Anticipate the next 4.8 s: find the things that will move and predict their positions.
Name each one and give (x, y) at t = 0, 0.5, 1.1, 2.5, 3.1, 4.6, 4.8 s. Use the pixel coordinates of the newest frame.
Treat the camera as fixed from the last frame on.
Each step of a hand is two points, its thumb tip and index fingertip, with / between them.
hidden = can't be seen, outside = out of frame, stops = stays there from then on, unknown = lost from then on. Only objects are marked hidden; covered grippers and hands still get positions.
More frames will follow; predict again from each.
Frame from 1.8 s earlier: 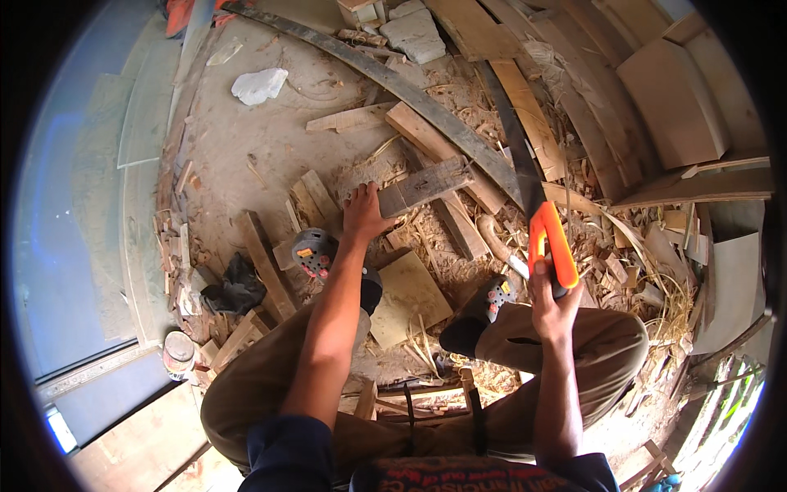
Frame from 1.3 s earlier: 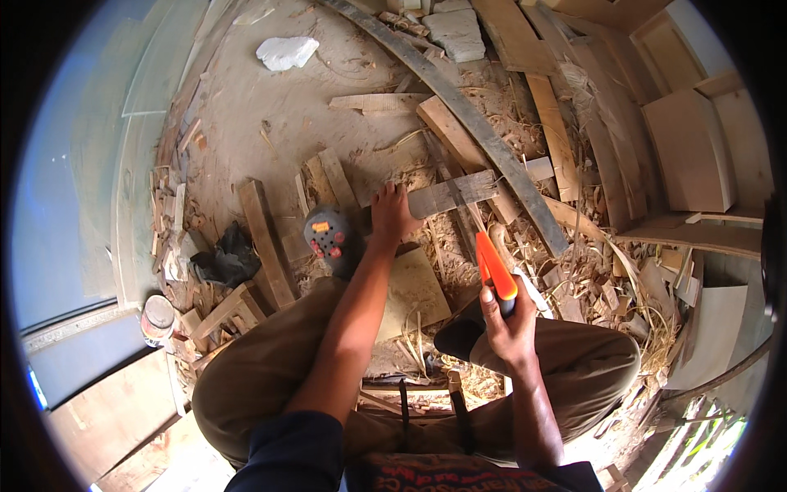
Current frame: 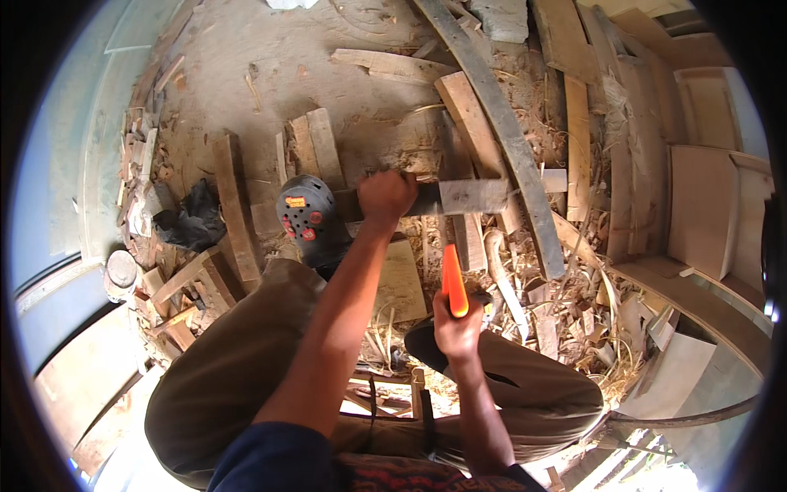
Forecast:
hand saw with orange handle: (450, 252) (452, 297) (460, 281) (542, 272) (485, 269) (451, 239) (464, 320)
grey-brown wooden beam: (400, 200) (399, 195) (405, 195) (403, 192) (391, 179) (400, 191) (400, 190)
left hand: (408, 172)/(395, 188) (403, 168)/(389, 182) (407, 167)/(395, 182) (427, 199)/(394, 184) (408, 192)/(396, 157) (409, 165)/(390, 178) (407, 166)/(388, 180)
right hand: (444, 314)/(449, 323) (445, 338)/(449, 342) (449, 326)/(455, 322) (523, 330)/(519, 341) (468, 332)/(476, 321) (443, 302)/(447, 301) (450, 347)/(452, 349)

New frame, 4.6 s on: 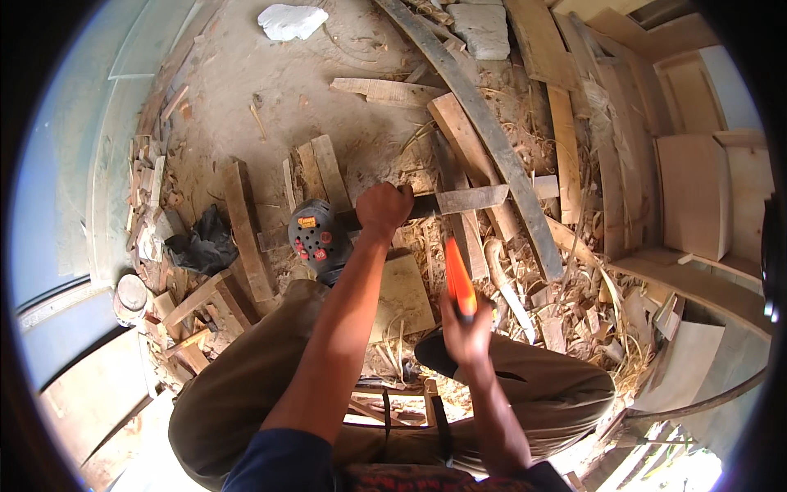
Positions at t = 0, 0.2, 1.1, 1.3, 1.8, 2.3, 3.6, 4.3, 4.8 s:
hand saw with orange handle: (451, 248) (469, 324) (452, 233) (460, 331) (462, 300) (451, 228) (450, 225) (534, 261) (474, 283)
left hand: (407, 184)/(390, 198) (405, 185)/(388, 200) (412, 189)/(393, 205) (403, 186)/(386, 201) (408, 190)/(390, 205) (410, 186)/(390, 202) (411, 184)/(393, 201) (416, 219)/(397, 176) (413, 217)/(395, 177)
right hand: (448, 308)/(451, 307) (458, 350)/(460, 352) (439, 292)/(440, 296) (450, 369)/(457, 360) (453, 328)/(456, 325) (439, 285)/(444, 289) (442, 272)/(442, 269) (545, 357)/(523, 321) (468, 333)/(478, 325)

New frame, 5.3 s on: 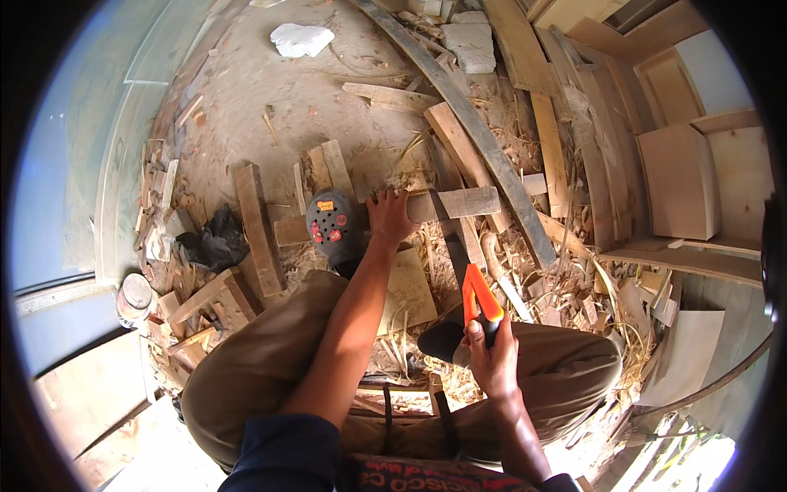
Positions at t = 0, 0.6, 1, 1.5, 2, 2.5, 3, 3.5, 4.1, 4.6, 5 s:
hand saw with orange handle: (469, 271) (464, 258) (471, 275) (469, 280) (454, 242) (451, 234) (456, 235) (547, 253) (520, 250) (546, 276) (611, 252)
grey-brown wooden beam: (396, 212) (393, 206) (398, 210) (395, 214) (399, 217) (402, 216) (402, 211) (398, 207) (394, 197) (401, 190) (396, 190)
left hand: (420, 229)/(404, 191) (414, 184)/(401, 193) (404, 182)/(396, 204) (406, 182)/(402, 203) (408, 188)/(402, 207) (406, 188)/(398, 210) (405, 182)/(398, 202) (422, 217)/(399, 199) (408, 204)/(396, 180) (395, 204)/(381, 181) (395, 205)/(384, 178)
right hand: (470, 321)/(483, 315) (463, 309)/(477, 301) (475, 318)/(484, 318) (469, 314)/(478, 306) (447, 287)/(456, 282) (438, 286)/(445, 280) (445, 280)/(454, 275) (538, 302)/(530, 315) (497, 306)/(498, 301) (477, 308)/(478, 308) (565, 265)/(564, 268)

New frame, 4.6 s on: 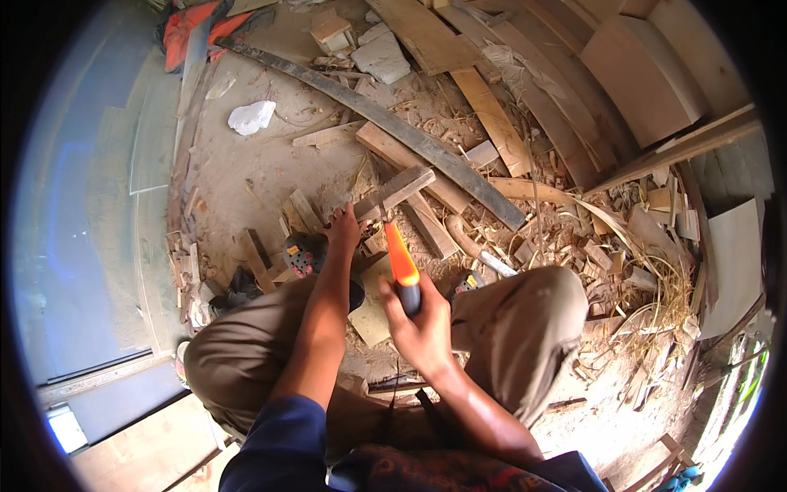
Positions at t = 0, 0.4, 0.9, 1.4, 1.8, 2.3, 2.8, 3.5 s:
hand saw with orange handle: (393, 236) (500, 183) (521, 216) stops
thick reddish-brown wooden plank: (412, 164) (412, 164) (412, 164) (412, 164) (412, 164) (412, 165) (407, 175) (414, 190)
right hand: (381, 285)/(395, 286) (473, 218)/(489, 221) (485, 232)/(502, 221) (431, 233)/(446, 215) (435, 236)/(450, 215) (445, 198)/(475, 193) (433, 211)/(468, 202) (433, 243)/(456, 210)

